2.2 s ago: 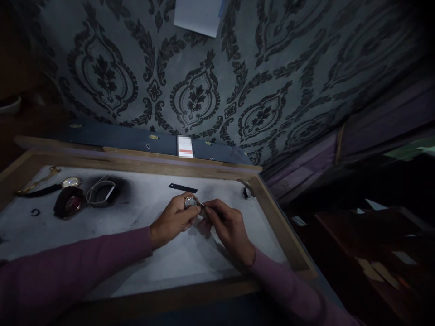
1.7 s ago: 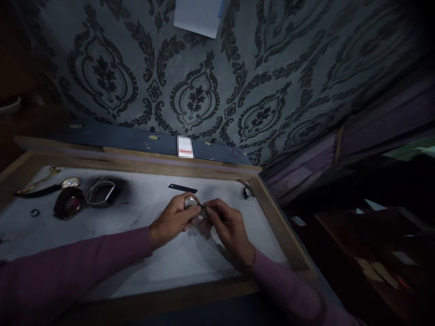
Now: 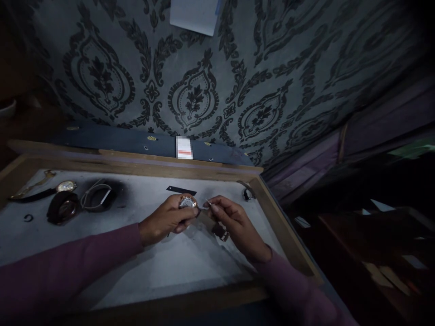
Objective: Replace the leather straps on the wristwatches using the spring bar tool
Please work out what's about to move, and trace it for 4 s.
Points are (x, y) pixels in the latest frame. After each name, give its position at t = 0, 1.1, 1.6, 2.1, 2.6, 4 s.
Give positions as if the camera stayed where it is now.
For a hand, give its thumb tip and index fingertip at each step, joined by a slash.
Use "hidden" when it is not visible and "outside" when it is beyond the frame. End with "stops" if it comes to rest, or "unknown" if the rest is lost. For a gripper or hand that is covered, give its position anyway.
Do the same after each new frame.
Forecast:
thin metal spring bar tool: (208, 204) (201, 212) (201, 211) (201, 211) (204, 211) (199, 211)
right hand: (210, 205)/(206, 208) (201, 211)/(198, 219) (202, 211)/(198, 218) (201, 210)/(198, 219) (204, 211)/(204, 215) (201, 213)/(197, 218)

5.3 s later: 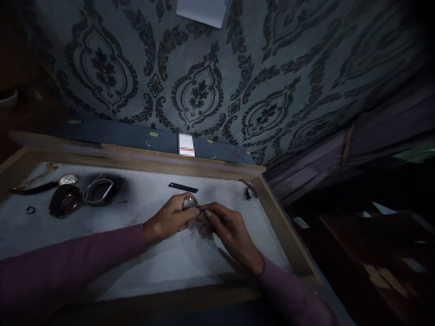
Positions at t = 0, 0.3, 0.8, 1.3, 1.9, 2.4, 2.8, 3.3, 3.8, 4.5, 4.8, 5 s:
silver wristwatch with buckle strap: (190, 204) (192, 202) (203, 193) (202, 193) (200, 193) (199, 194) stops
thin metal spring bar tool: (202, 209) (204, 208) (215, 200) (213, 200) (212, 199) (211, 200) (210, 202) stops
left hand: (204, 210)/(196, 212) (205, 208)/(198, 211) (216, 201)/(209, 204) (215, 201)/(207, 205) (213, 200)/(204, 205) (211, 203)/(204, 206) stops
right hand: (204, 210)/(196, 214) (206, 209)/(199, 214) (217, 201)/(212, 207) (215, 200)/(210, 207) (214, 200)/(209, 206) (212, 201)/(207, 207) (212, 202)/(207, 209) (211, 204)/(206, 212) stops

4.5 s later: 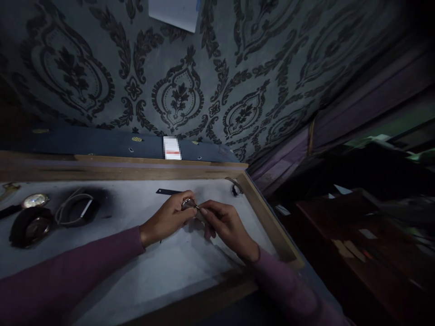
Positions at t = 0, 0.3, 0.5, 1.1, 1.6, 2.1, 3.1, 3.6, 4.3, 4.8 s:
silver wristwatch with buckle strap: (188, 203) (187, 202) (187, 201) (186, 201) (186, 202) (185, 200) (187, 201) (188, 202) (186, 198) (184, 186)
thin metal spring bar tool: (199, 207) (199, 207) (199, 208) (197, 208) (201, 206) (204, 205) (207, 206) (209, 205) (209, 202) (210, 210)
left hand: (199, 210)/(195, 211) (200, 210)/(195, 211) (200, 209)/(195, 210) (199, 210)/(194, 208) (199, 210)/(195, 208) (200, 207)/(194, 207) (197, 212)/(194, 210) (201, 211)/(194, 212) (198, 201)/(190, 204) (195, 190)/(186, 193)
right hand: (200, 209)/(196, 218) (200, 208)/(195, 217) (201, 208)/(194, 216) (202, 211)/(194, 212) (205, 207)/(200, 212) (198, 207)/(203, 211) (200, 208)/(201, 214) (202, 206)/(203, 213) (207, 198)/(207, 208) (208, 215)/(202, 211)

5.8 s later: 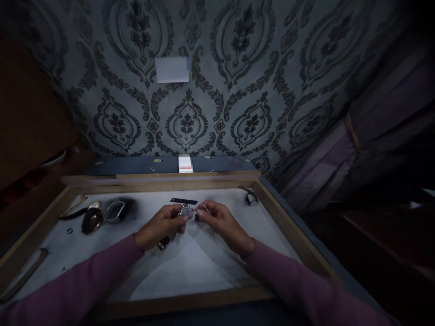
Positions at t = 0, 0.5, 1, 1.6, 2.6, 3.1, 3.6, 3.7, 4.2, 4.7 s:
silver wristwatch with buckle strap: (187, 212) (182, 210) (184, 210) (181, 216) (185, 225) (175, 227) (174, 226) (174, 227) (176, 232) (176, 233)
thin metal spring bar tool: (206, 209) (220, 198) (211, 208) (208, 211) (210, 210) hidden hidden hidden hidden hidden
long leather strap without buckle: hidden (214, 222) (209, 221) (207, 221) (205, 216) (188, 216) (190, 217) (190, 218) (190, 226) (189, 229)
left hand: (196, 216)/(188, 222) (190, 212)/(183, 217) (189, 215)/(184, 218) (189, 220)/(180, 224) (193, 226)/(183, 233) (183, 229)/(174, 236) (183, 227)/(174, 236) (182, 227)/(173, 236) (185, 235)/(174, 241) (184, 236)/(173, 243)
right hand: (194, 210)/(196, 213) (211, 199)/(211, 205) (203, 217)/(206, 216) (203, 220)/(204, 220) (200, 217)/(198, 213) (186, 216)/(183, 211) (188, 218)/(184, 213) (188, 218)/(185, 215) (189, 226)/(184, 224) (188, 230)/(183, 228)

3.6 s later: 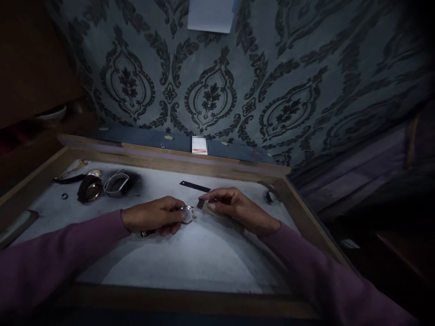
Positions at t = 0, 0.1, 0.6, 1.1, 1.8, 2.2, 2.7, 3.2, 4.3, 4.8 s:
silver wristwatch with buckle strap: (186, 214) (186, 215) (188, 221) (188, 222) (188, 224) (188, 224) (189, 225) (188, 227) (184, 231) (182, 230)
long leather strap without buckle: (209, 207) (209, 208) (208, 218) (206, 222) (206, 226) (205, 227) (206, 228) (205, 230) (202, 240) (202, 240)
left hand: (199, 217)/(183, 224) (198, 218)/(183, 224) (199, 227)/(183, 230) (197, 228)/(182, 233) (196, 231)/(184, 236) (192, 232)/(187, 237) (191, 232)/(187, 237) (193, 235)/(188, 238) (197, 245)/(190, 244) (195, 243)/(193, 244)
right hand: (205, 207)/(199, 200) (205, 208)/(200, 202) (206, 218)/(197, 213) (203, 221)/(196, 217) (204, 224)/(195, 222) (204, 226)/(196, 223) (205, 226)/(197, 224) (204, 228)/(197, 230) (197, 235)/(203, 239) (195, 232)/(197, 234)

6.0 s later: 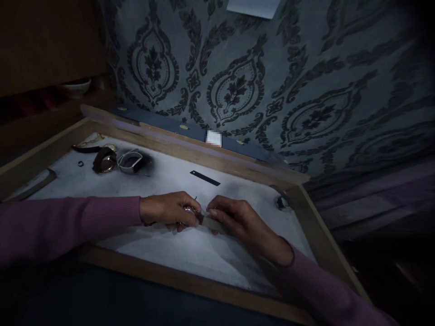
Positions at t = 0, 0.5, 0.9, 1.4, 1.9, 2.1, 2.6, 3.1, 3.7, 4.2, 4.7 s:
right hand: (207, 210)/(208, 220) (211, 208)/(203, 202) (207, 211)/(209, 222) (206, 215)/(210, 224) (206, 216)/(208, 226) (205, 216)/(208, 227) (206, 215)/(208, 226) (206, 214)/(208, 227) (207, 216)/(207, 225) (205, 215)/(208, 227) (207, 216)/(203, 227)

